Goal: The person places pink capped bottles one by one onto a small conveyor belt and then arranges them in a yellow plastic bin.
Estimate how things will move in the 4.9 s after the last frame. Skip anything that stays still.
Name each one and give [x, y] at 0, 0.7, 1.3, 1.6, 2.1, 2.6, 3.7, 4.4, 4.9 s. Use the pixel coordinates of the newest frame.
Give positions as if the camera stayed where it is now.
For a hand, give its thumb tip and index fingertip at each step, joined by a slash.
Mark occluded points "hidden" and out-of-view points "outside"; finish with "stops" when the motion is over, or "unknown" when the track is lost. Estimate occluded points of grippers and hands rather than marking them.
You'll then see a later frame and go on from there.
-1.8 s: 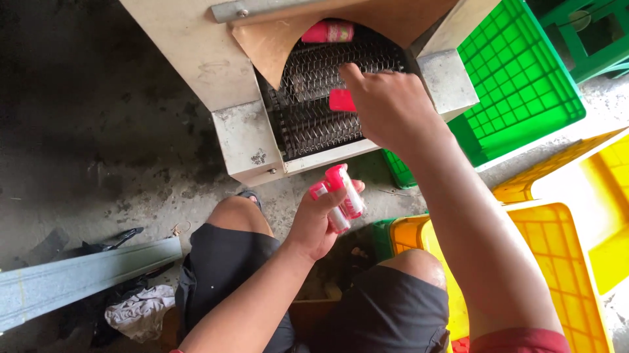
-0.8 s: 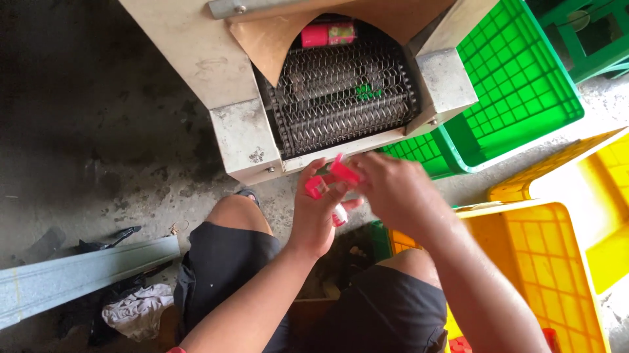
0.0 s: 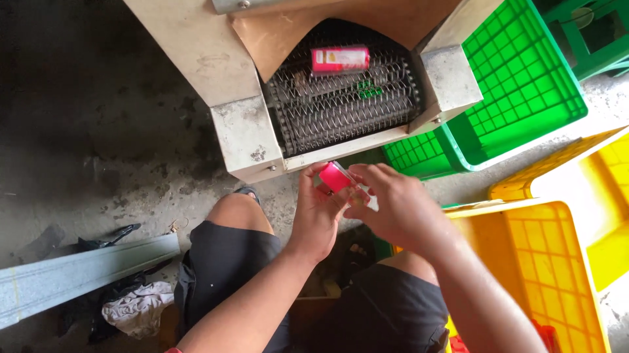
pink capped bottle: [339, 180] [331, 175] [345, 87] hidden hidden hidden hidden hidden hidden
pink capped bottle: hidden hidden hidden hidden hidden hidden outside [464, 219] [344, 92]
pink capped bottle: hidden hidden hidden hidden hidden hidden outside [432, 234] [351, 177]
pink capped bottle: hidden hidden hidden hidden hidden hidden outside [415, 231] [338, 180]
pink capped bottle: hidden hidden hidden hidden hidden hidden outside [394, 230] [328, 187]
left hand: [353, 188]/[331, 162] [340, 180]/[322, 160] [367, 195]/[352, 177] [430, 249]/[433, 227] outside outside outside [426, 231]/[426, 215] [348, 179]/[351, 165]
right hand: [345, 207]/[347, 171] [341, 191]/[338, 164] [375, 109]/[362, 75] [488, 274]/[493, 261] outside outside outside [445, 233]/[446, 185] [375, 94]/[357, 90]

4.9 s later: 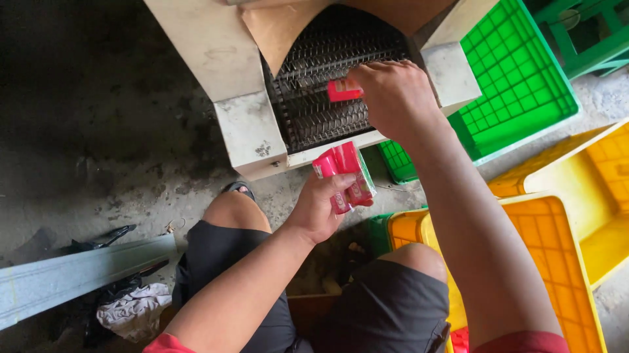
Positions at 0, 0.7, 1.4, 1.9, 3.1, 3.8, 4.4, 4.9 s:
pink capped bottle: [347, 90] [336, 36] hidden hidden hidden hidden hidden hidden
pink capped bottle: [356, 174] [365, 141] [341, 60] [341, 60] hidden hidden hidden hidden
pink capped bottle: [342, 176] [343, 171] [353, 162] [364, 116] [330, 27] hidden hidden hidden
pink capped bottle: [331, 184] [333, 187] [333, 187] [340, 186] [355, 159] [341, 81] hidden hidden
left hand: [352, 176]/[354, 162] [353, 172]/[352, 153] [348, 175]/[354, 155] [356, 171]/[354, 165] [355, 170]/[340, 148] [381, 192]/[380, 172] outside/[512, 325] outside
right hand: [377, 92]/[359, 88] [370, 173]/[364, 111] [350, 187]/[343, 135] [368, 142]/[357, 91] [356, 185]/[359, 150] [363, 97]/[353, 64] outside outside

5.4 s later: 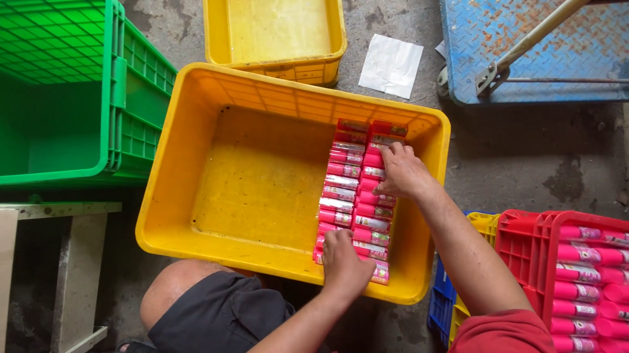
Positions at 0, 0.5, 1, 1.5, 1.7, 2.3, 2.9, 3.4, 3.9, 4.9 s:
pink capped bottle: hidden hidden hidden hidden hidden [369, 193] [368, 195] [367, 186] [356, 181] outside
pink capped bottle: hidden hidden hidden hidden hidden [373, 203] [373, 205] [373, 194] [363, 193] outside
pink capped bottle: hidden hidden hidden hidden hidden hidden hidden hidden [347, 188] outside
bunch of pink capped bottles: hidden hidden hidden hidden [370, 222] [366, 224] [360, 220] [350, 201] [334, 193] outside
left hand: [374, 260]/[352, 237] [369, 282]/[362, 246] [362, 269]/[369, 247] [364, 236]/[360, 212] [374, 229]/[343, 219] [374, 228]/[351, 222] [369, 215]/[357, 214] [367, 195]/[357, 193] [356, 190]/[347, 176] outside
right hand: [372, 191]/[377, 149] [378, 201]/[383, 160] [383, 204]/[381, 176] [377, 210]/[375, 177] [375, 212]/[374, 178] [378, 223]/[371, 198] [369, 234]/[367, 198] [358, 221]/[367, 192] [332, 220]/[343, 185] outside

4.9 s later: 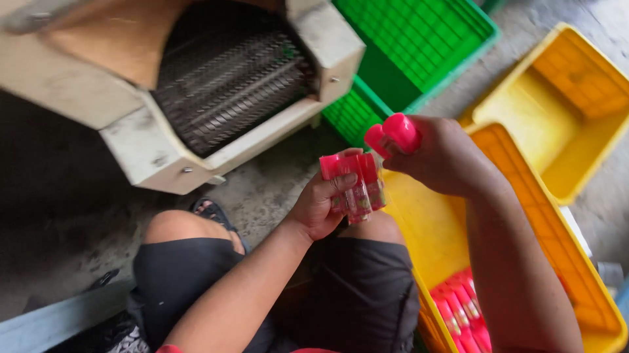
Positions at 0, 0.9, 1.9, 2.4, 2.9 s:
pink capped bottle: [378, 140] [214, 51] hidden hidden hidden
pink capped bottle: [401, 132] [245, 58] [208, 52] [208, 52] hidden
pink capped bottle: [372, 180] [298, 170] [288, 161] [288, 134] [216, 75]
bunch of pink capped bottles: [346, 183] [271, 181] [261, 170] stops
left hand: [356, 176]/[359, 149] [269, 169]/[283, 156] [264, 157]/[269, 145] [261, 153]/[269, 142] [261, 160]/[276, 142]
right hand: [386, 163]/[397, 147] [251, 95]/[251, 52] [281, 180]/[280, 124] [299, 157]/[290, 110] [240, 72]/[209, 58]

